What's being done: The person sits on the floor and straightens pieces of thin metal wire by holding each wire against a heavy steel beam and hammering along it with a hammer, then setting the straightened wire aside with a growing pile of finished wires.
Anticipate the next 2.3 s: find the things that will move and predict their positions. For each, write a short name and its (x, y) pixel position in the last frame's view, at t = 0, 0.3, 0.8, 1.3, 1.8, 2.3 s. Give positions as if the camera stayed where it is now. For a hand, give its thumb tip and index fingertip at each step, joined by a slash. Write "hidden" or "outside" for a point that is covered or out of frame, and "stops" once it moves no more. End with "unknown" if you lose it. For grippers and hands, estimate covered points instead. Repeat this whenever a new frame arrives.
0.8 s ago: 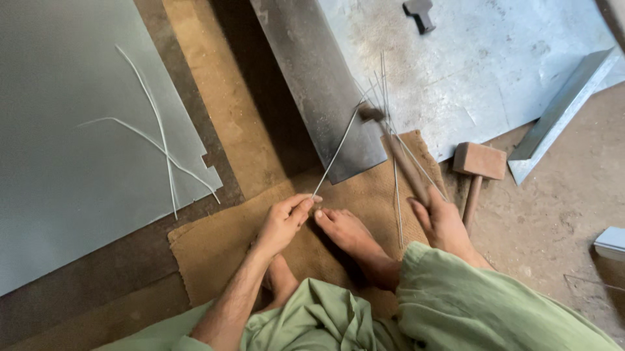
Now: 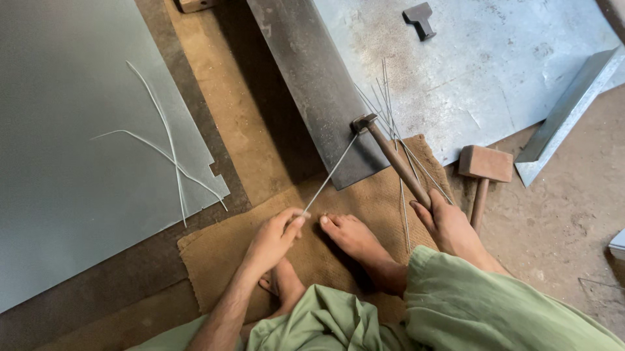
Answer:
metal hammer with wooden handle: (393, 158) (395, 163) (411, 170) (397, 170) (431, 172) (395, 166)
thin metal wire: (311, 203) (318, 186) (301, 199) (293, 195) (297, 203) (296, 207)
left hand: (303, 219)/(307, 213) (307, 200)/(307, 189) (286, 214)/(292, 198) (271, 220)/(285, 193) (286, 219)/(286, 209) (287, 222)/(288, 211)
right hand: (414, 206)/(430, 208) (414, 213)/(428, 215) (432, 224)/(449, 228) (424, 223)/(441, 223) (435, 225)/(450, 228) (422, 216)/(437, 217)

